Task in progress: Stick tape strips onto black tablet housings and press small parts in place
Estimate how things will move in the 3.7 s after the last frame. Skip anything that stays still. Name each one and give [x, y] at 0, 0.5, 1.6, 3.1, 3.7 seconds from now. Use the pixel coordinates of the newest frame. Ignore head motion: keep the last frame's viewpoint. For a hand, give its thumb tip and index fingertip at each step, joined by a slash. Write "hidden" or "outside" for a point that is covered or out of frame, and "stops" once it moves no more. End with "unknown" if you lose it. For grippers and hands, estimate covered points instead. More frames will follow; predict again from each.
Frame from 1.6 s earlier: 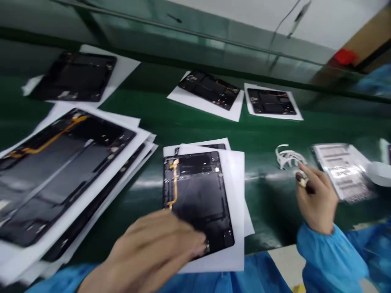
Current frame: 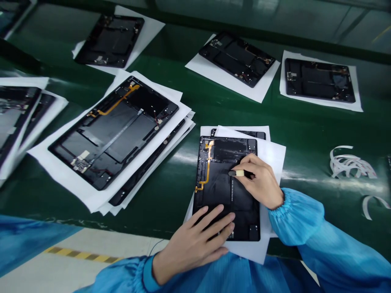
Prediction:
black tweezers with tape-wrapped grip: [241, 173] [240, 173] [238, 174] [237, 174] [255, 166]
left hand: [230, 249]/[233, 227] [229, 248]/[234, 227] [230, 247]/[233, 227] [228, 256]/[233, 226] [232, 191]/[233, 164]
right hand: [238, 172]/[231, 172] [244, 173]/[233, 172] [245, 173]/[232, 172] [243, 173]/[231, 172] [253, 163]/[251, 156]

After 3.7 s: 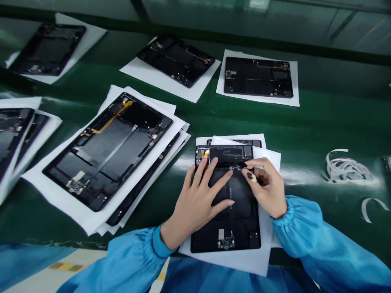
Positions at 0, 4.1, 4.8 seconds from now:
black tweezers with tape-wrapped grip: [252, 177] outside [292, 178]
black tablet housing on white sheet: [258, 77] [234, 213] [235, 208]
left hand: [231, 202]/[231, 175] [213, 205]/[203, 178] [252, 171]/[255, 164]
right hand: [250, 173]/[248, 167] outside/[374, 153] [272, 176]/[272, 178]

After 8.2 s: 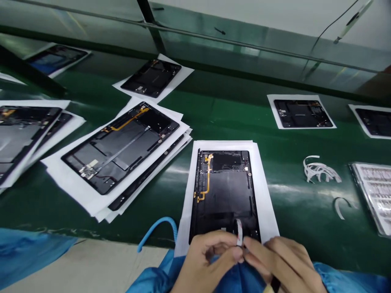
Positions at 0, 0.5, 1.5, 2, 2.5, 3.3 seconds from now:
black tweezers with tape-wrapped grip: [247, 220] [257, 273] [252, 265] [270, 198] [334, 191] [243, 176]
white tape backing strip: [239, 232] [247, 221] [245, 217] [246, 202] hidden hidden
left hand: [241, 250]/[245, 252] [247, 237]/[258, 243] [240, 235]/[253, 230] unknown

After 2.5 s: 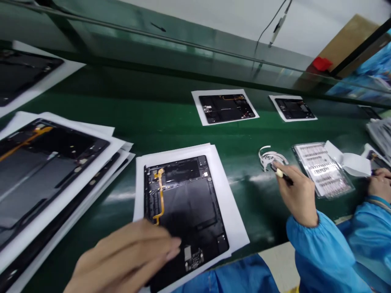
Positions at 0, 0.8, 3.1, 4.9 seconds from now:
black tweezers with tape-wrapped grip: [281, 174] [200, 183] [324, 241] [197, 177]
left hand: [167, 239]/[178, 239] [201, 284]/[201, 249] unknown
right hand: [276, 175]/[268, 165] [182, 193]/[186, 190] [297, 213]/[288, 205] [190, 184]/[186, 177]

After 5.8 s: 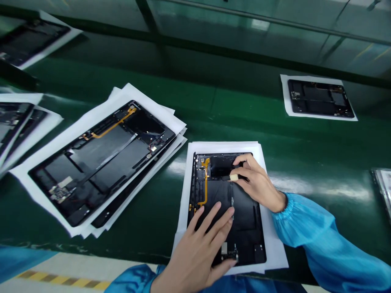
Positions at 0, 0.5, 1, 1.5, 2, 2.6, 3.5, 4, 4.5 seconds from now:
black tweezers with tape-wrapped grip: [235, 177] [235, 177] [240, 191] [294, 267] [232, 175] [231, 176] [232, 177] [266, 183] [269, 189]
left hand: [234, 257]/[231, 222] [235, 256]/[233, 221] [235, 272]/[238, 237] [235, 261]/[238, 234] [235, 261]/[238, 235] [235, 262]/[237, 236] [235, 264]/[232, 212] [193, 195]/[187, 184] unknown
right hand: [237, 176]/[230, 178] [237, 176]/[229, 178] [240, 182]/[231, 183] [254, 235]/[244, 237] [236, 175]/[229, 175] [235, 174]/[228, 175] [236, 175]/[228, 176] [260, 182]/[257, 181] [256, 193]/[266, 192]

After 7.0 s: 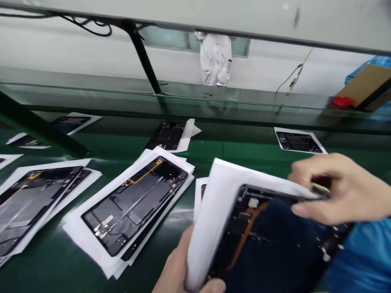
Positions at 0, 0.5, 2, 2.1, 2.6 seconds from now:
black tweezers with tape-wrapped grip: [321, 190] [280, 190] [261, 196] stops
black tablet housing on white sheet: [275, 252] [226, 235] [227, 230] stops
left hand: [215, 259]/[193, 215] [200, 226]/[191, 214] [232, 198]/[235, 201] stops
right hand: [275, 201]/[303, 194] [276, 186]/[269, 197] [248, 197]/[250, 197] [246, 197]/[248, 197] [245, 197]/[246, 198]

